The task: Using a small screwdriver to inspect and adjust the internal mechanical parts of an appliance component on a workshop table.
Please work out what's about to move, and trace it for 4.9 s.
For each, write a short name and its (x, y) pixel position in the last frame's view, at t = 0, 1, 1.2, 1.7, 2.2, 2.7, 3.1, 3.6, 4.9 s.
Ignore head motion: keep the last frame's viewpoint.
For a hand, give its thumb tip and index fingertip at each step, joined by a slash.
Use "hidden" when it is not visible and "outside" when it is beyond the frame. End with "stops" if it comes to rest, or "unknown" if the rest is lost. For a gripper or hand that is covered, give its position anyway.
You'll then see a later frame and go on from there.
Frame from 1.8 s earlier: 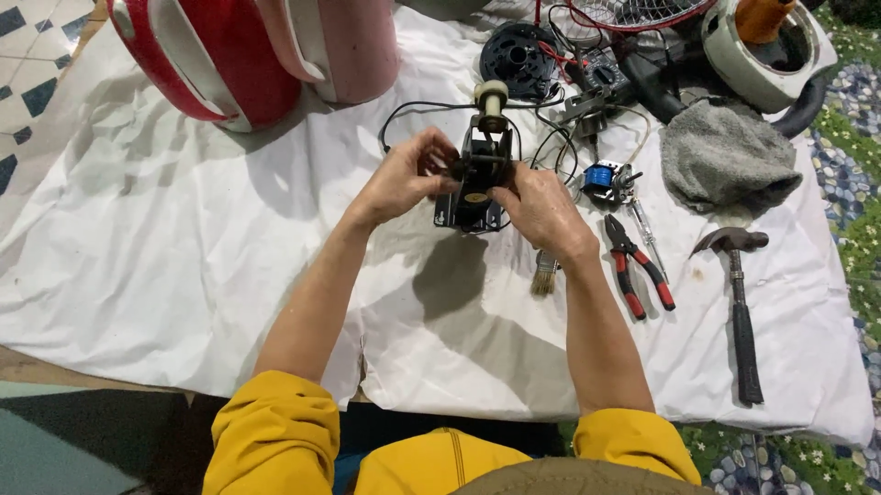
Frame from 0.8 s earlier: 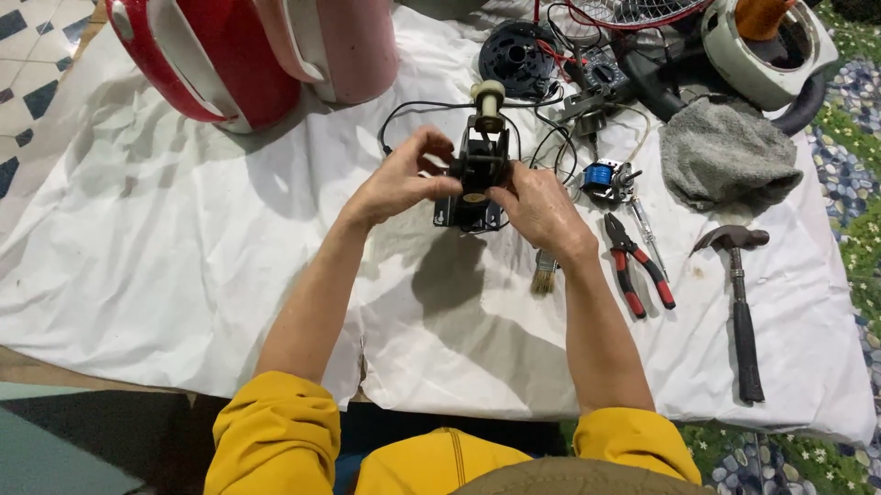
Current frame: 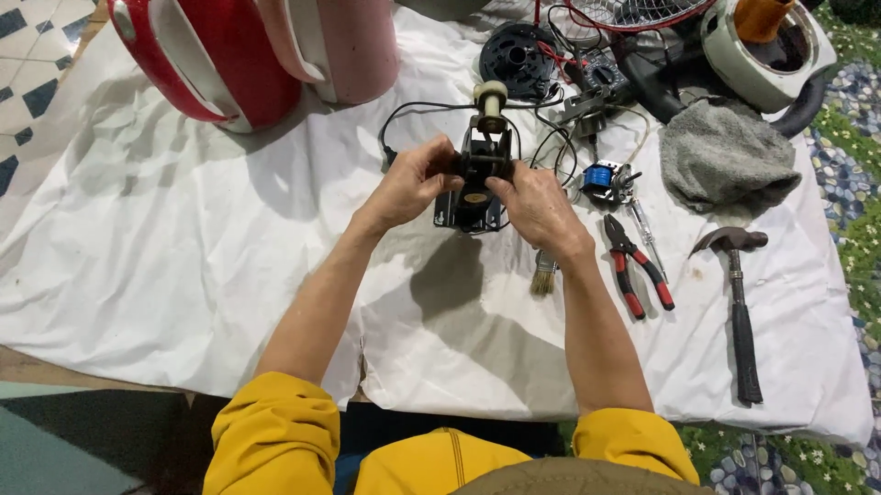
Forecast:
black metal motor unit with cream spool and power cord: (479, 172) (485, 170) (487, 177) (481, 199) (474, 179) (482, 175) (480, 160) stops
small black-handled screwdriver: hidden hidden hidden (539, 231) (539, 231) (533, 220) (563, 209) (525, 166) (498, 165)
left hand: (462, 179)/(454, 170) (460, 178)/(450, 132) (465, 191)/(452, 135) (486, 224)/(486, 186) (496, 184)/(470, 154) (502, 185)/(477, 161) (488, 185)/(465, 154) (488, 183)/(466, 148) (488, 181)/(466, 146)
right hand: (487, 177)/(505, 190) (506, 167)/(506, 166) (531, 166)/(525, 169) (516, 165)/(504, 158) (585, 210)/(585, 207) (536, 225)/(537, 217) (572, 216)/(584, 205) (544, 176)/(546, 157) (505, 183)/(525, 172)

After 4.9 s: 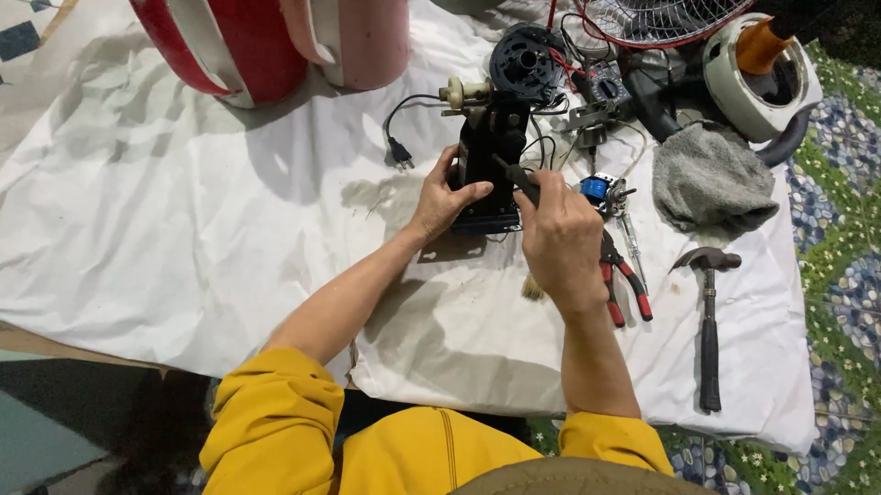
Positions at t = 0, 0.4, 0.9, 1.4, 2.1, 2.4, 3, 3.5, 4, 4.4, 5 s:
small black-handled screwdriver: (520, 179) (518, 187) (517, 189) (513, 187) (521, 190) (521, 188) (532, 181) (510, 217) (502, 213) (501, 213) (490, 226)
left hand: (493, 183)/(474, 146) (494, 187)/(476, 149) (492, 187)/(474, 149) (492, 187)/(473, 150) (492, 187)/(473, 151) (492, 187)/(473, 148) (473, 173)/(467, 150) stops
right hand: (514, 189)/(533, 180) (513, 203)/(533, 173) (494, 201)/(541, 179) (500, 200)/(545, 216) (508, 205)/(543, 176) (507, 198)/(548, 209) (533, 193)/(551, 183) (514, 223)/(519, 210) (505, 220)/(511, 206) (505, 220)/(513, 208) (502, 245)/(510, 234)

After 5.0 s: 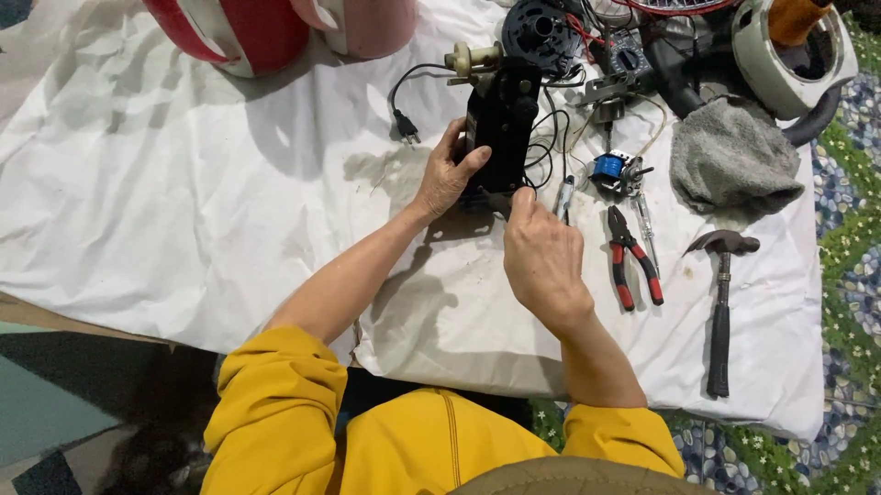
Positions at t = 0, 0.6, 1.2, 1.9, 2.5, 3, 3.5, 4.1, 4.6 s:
black metal motor unit with cream spool and power cord: (500, 132) (500, 133) (500, 134) (498, 132) (488, 107) (486, 104) (488, 105) stops
small black-handled screwdriver: (504, 203) (503, 206) (507, 200) (527, 195) (550, 173) (547, 168) (545, 166) (543, 167) (534, 166)
left hand: (489, 143)/(482, 122) (490, 148)/(483, 124) (488, 149)/(481, 124) (489, 146)/(481, 125) (481, 115)/(476, 107) (475, 113)/(472, 107) (473, 114)/(470, 109) (478, 116)/(473, 109) (480, 117)/(476, 107)
right hand: (514, 224)/(523, 213) (499, 224)/(520, 212) (501, 210)/(527, 213) (519, 196)/(554, 203) (550, 182)/(562, 167) (549, 177)/(559, 160) (548, 176)/(556, 159) (545, 176)/(551, 159) (549, 188)/(542, 181)

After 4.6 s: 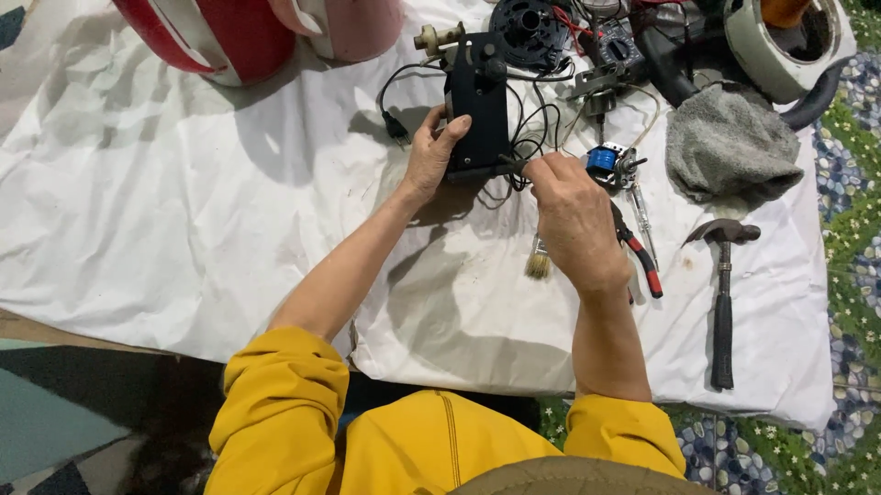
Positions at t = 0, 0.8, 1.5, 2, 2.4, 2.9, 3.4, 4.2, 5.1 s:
small black-handled screwdriver: (520, 165) (535, 173) (525, 180) (521, 178) (527, 181) (526, 186) (528, 186) (533, 181) (504, 186)
left hand: (465, 118)/(462, 107) (469, 128)/(463, 115) (474, 126)/(466, 113) stops
right hand: (536, 186)/(529, 180) (521, 186)/(555, 162) (535, 197)/(545, 184) (527, 203)/(534, 180) (523, 182)/(556, 198) (520, 193)/(551, 202) (535, 202)/(550, 194) (521, 191)/(558, 173) (501, 194)/(517, 178)

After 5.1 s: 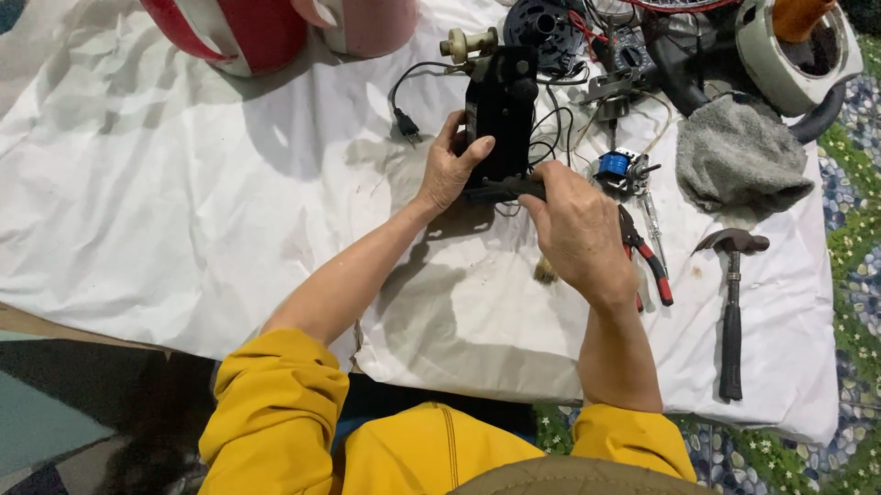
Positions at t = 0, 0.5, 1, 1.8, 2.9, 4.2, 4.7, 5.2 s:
black metal motor unit with cream spool and power cord: (500, 122) (499, 123) (501, 126) (500, 130) (515, 180) (515, 180) (515, 180) (511, 192)
small black-handled screwdriver: (523, 187) (519, 184) (515, 198) (513, 199) (582, 200) (590, 171) (588, 180) (586, 192)
left hand: (495, 133)/(481, 118) (493, 135)/(481, 119) (495, 139)/(483, 122) (492, 144)/(481, 123) (421, 494)/(379, 454) (413, 223)/(389, 243) (408, 228)/(392, 256) (504, 190)/(529, 142)
right hand: (519, 195)/(536, 179) (520, 196)/(533, 177) (498, 203)/(536, 218) (502, 217)/(533, 214) (573, 200)/(592, 208) (605, 181)/(618, 168) (600, 184)/(609, 177) (591, 203)/(603, 188)

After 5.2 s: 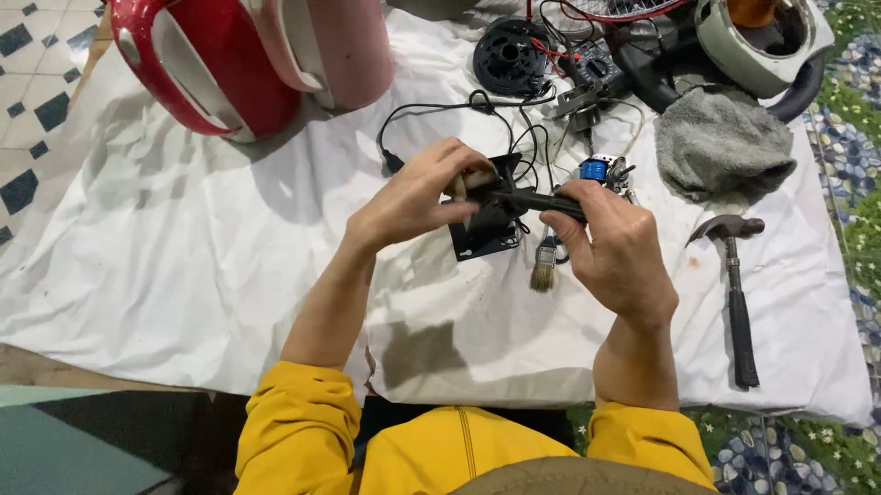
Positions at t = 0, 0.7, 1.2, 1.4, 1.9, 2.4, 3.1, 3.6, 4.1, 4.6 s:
black metal motor unit with cream spool and power cord: (485, 209) (483, 207) (481, 209) (482, 209) (482, 210) (488, 211) (490, 209) (484, 188) (483, 176) (482, 177)
small black-handled screwdriver: (540, 202) (525, 209) (533, 208) (534, 207) (543, 204) (550, 200) (547, 199) (525, 167) (511, 159) (510, 156)
left hand: (475, 209)/(489, 165) (461, 211)/(469, 176) (454, 205)/(469, 175) (456, 204)/(470, 174) (474, 215)/(474, 172) (486, 195)/(483, 176) (475, 211)/(483, 171) (470, 167)/(463, 131) (467, 150)/(457, 113) (468, 151)/(458, 114)
right hand: (545, 211)/(555, 196) (537, 214)/(544, 199) (543, 214)/(552, 201) (543, 216)/(554, 202) (553, 213)/(567, 202) (562, 208)/(578, 196) (556, 209)/(570, 199) (527, 180)/(546, 162) (512, 174)/(528, 155) (511, 172)/(527, 153)

